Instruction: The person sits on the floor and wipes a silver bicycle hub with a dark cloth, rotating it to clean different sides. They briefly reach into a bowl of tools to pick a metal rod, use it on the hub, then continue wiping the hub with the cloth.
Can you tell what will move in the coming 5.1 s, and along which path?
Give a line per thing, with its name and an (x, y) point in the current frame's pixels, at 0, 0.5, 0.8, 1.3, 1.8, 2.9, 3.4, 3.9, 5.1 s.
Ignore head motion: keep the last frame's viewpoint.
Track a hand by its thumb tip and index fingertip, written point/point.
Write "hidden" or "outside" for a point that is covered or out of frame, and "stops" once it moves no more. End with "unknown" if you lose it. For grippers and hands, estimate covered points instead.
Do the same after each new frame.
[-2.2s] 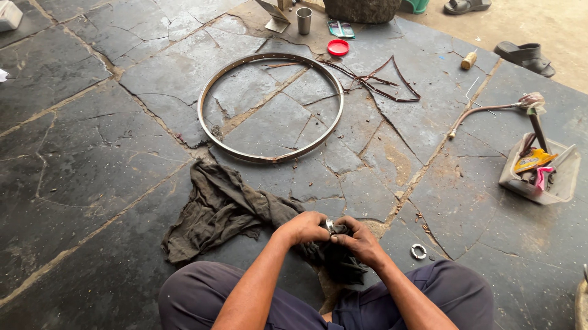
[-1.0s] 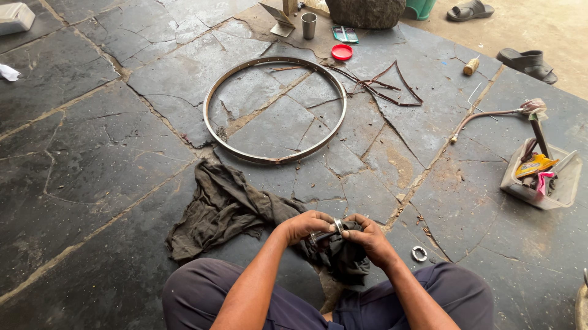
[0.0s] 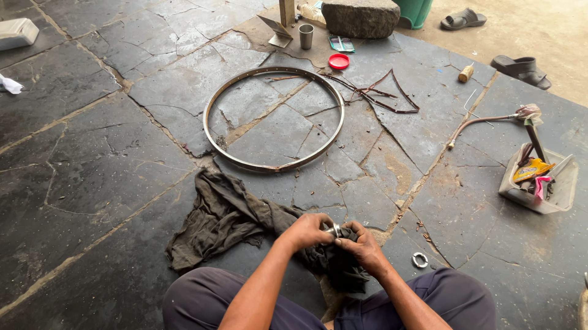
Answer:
silver bicycle hub: (330, 231) (337, 231) (333, 232) (336, 233) (336, 231) (315, 204) (320, 209) (315, 210) (318, 215)
left hand: (330, 238)/(331, 226) (332, 232)/(332, 226) (337, 240)/(335, 234) (332, 242)/(330, 231) (332, 238)/(329, 232) (322, 210)/(317, 201) (328, 216)/(322, 206) (320, 206)/(314, 193) (317, 203)/(313, 200)
right hand: (336, 241)/(339, 233) (341, 237)/(342, 231) (342, 238)/(342, 232) (339, 241)/(341, 234) (338, 238)/(338, 235) (349, 231)/(344, 222) (357, 227)/(351, 218) (358, 228)/(350, 219) (331, 248)/(326, 234)

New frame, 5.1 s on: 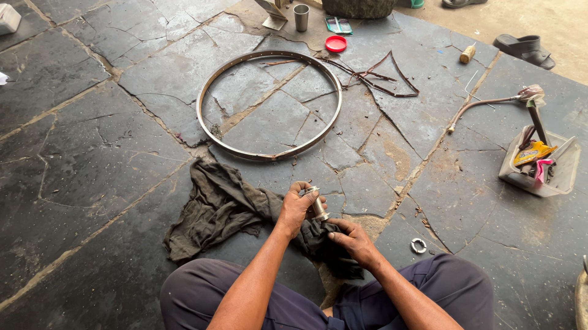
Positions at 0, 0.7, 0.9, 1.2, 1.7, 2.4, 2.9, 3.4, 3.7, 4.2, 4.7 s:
silver bicycle hub: (316, 204) (315, 202) (311, 195) (305, 194) (296, 194) (291, 196) (277, 195) (267, 193) (264, 191) (267, 189) (275, 194)
dark cloth rag: (253, 209) (253, 208) (253, 208) (251, 208) (249, 212) (247, 212) (271, 226) (252, 210) stops
left hand: (316, 191)/(311, 188) (312, 189)/(309, 187) (302, 182)/(304, 182) (296, 179)/(297, 180) (289, 182)/(288, 180) (282, 178)/(290, 182) (271, 177)/(285, 177) (258, 166)/(280, 176) (254, 162)/(278, 171) (259, 161)/(281, 169) (268, 160)/(292, 163)
right hand: (329, 235)/(325, 222) (325, 238)/(320, 218) (334, 228)/(328, 218) (322, 240)/(318, 240) (335, 226)/(336, 221) (328, 236)/(330, 229) (309, 234)/(314, 227) (306, 222)/(310, 218) (352, 195)/(351, 194) (559, 267)/(567, 268) outside

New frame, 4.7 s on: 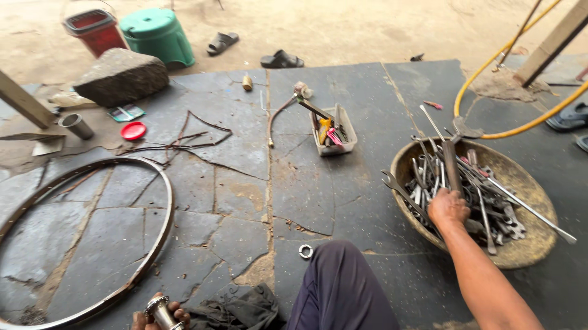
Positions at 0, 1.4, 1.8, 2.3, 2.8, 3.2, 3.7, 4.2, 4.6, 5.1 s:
silver bicycle hub: (164, 316) (200, 326) (197, 318) (207, 317) (221, 315) (212, 310) (224, 319) (220, 310) (223, 319) (221, 312)
screwdriver with dark green handle: (444, 186) (254, 329) outside (247, 324) (257, 328) stops
left hand: (128, 293)/(162, 271) (184, 320)/(186, 316) (184, 315)/(179, 309) (193, 308)/(188, 306) (209, 302)/(209, 300) (196, 310)/(206, 300) (201, 300)/(209, 302) (193, 306)/(201, 302) (197, 300)/(204, 304) (191, 305)/(203, 300)
right hand: (438, 194)/(447, 188) (287, 310)/(271, 297) (282, 318)/(270, 301) (277, 311)/(266, 296) (279, 311)/(272, 306) (279, 307)/(273, 314) (286, 319)/(275, 307) (281, 318)/(272, 314) (284, 322)/(274, 311) (280, 322)/(268, 306)

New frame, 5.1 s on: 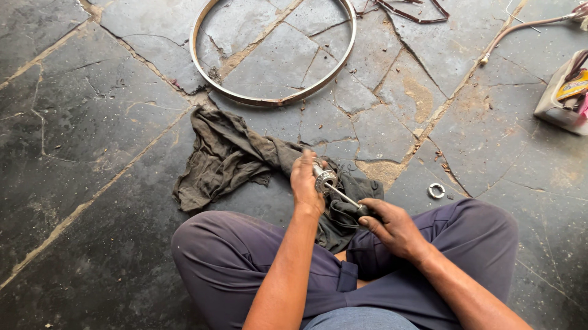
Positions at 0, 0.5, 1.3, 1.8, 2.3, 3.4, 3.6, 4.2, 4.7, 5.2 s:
silver bicycle hub: (321, 174) (313, 172) (318, 172) (309, 172) (311, 174) (326, 178) (320, 174) (308, 173) (316, 176) (325, 173)
screwdriver with dark green handle: (359, 207) (347, 212) (349, 217) (362, 208) (353, 209) (367, 208) (354, 214) stops
left hand: (306, 151)/(313, 155) (294, 153)/(303, 155) (311, 159)/(311, 154) (299, 160)/(310, 155) (303, 155)/(301, 153) (321, 153)/(323, 159) (303, 152)/(310, 156) (290, 155)/(296, 156) (295, 151)/(305, 155) (305, 155)/(315, 148)
right hand: (361, 219)/(360, 201) (355, 221)/(345, 216) (357, 221)/(344, 223) (370, 220)/(357, 212) (358, 218)/(352, 206) (366, 221)/(368, 203) (355, 224)/(348, 216) (356, 223)/(351, 213) (358, 222)/(354, 210) (363, 222)/(353, 216)

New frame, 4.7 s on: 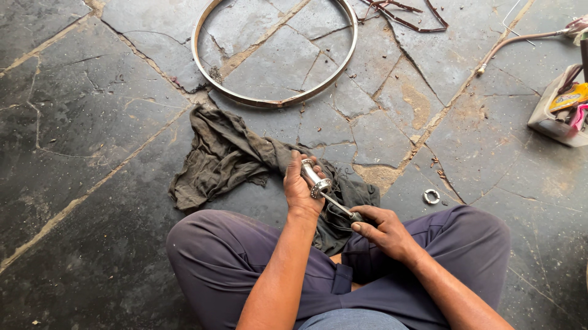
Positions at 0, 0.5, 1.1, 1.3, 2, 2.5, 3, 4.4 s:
silver bicycle hub: (313, 178) (322, 175) (320, 179) (327, 172) (320, 182) (297, 172) (309, 176) (316, 182)
screwdriver with dark green handle: (353, 215) (353, 216) (361, 208) (359, 214) (357, 214) (357, 211) (368, 197) (359, 210)
left hand: (294, 152)/(303, 157) (303, 157)/(313, 151) (309, 160)/(308, 159) (313, 157)/(312, 154) (311, 155)/(311, 161) (275, 155)/(285, 157) (295, 151)/(308, 154) (313, 157)/(316, 161)
right hand: (353, 225)/(350, 213) (359, 225)/(348, 220) (363, 220)/(361, 207) (368, 218)/(351, 222) (356, 225)/(353, 211) (356, 222)/(354, 210) (367, 210)/(363, 201) (361, 222)/(360, 201)

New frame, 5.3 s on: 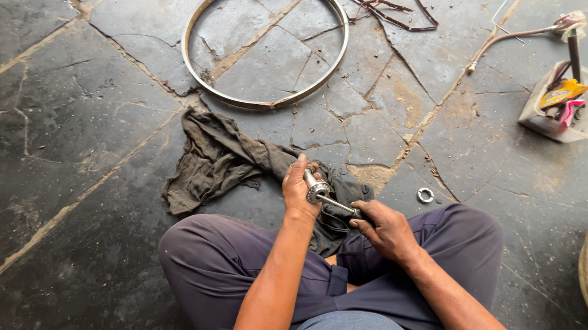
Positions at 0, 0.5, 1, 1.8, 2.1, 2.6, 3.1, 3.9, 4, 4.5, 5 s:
silver bicycle hub: (312, 182) (305, 178) (300, 177) (317, 177) (321, 175) (316, 179) (315, 173) (303, 170) (305, 169) (305, 172) (311, 173)
screwdriver with dark green handle: (354, 212) (344, 217) (345, 216) (346, 222) (357, 211) (345, 224) (351, 216) (372, 192) (372, 193) (355, 178) hidden
left hand: (301, 156)/(304, 161) (285, 160)/(293, 159) (281, 159)/(287, 156) (296, 158)/(312, 159) (304, 154)/(316, 153) (297, 159)/(312, 154) (298, 156)/(308, 160) (282, 154)/(293, 156) (284, 154)/(295, 156) (284, 157)/(294, 158) (300, 159)/(298, 159)
right hand: (354, 222)/(354, 204) (347, 227)/(336, 224) (347, 228)/(338, 223) (354, 226)/(339, 230) (357, 221)/(355, 209) (350, 230)/(338, 231) (357, 220)/(344, 224) (374, 205)/(376, 188) (369, 207)/(371, 192) (336, 196)/(349, 193) (357, 174)/(348, 170)

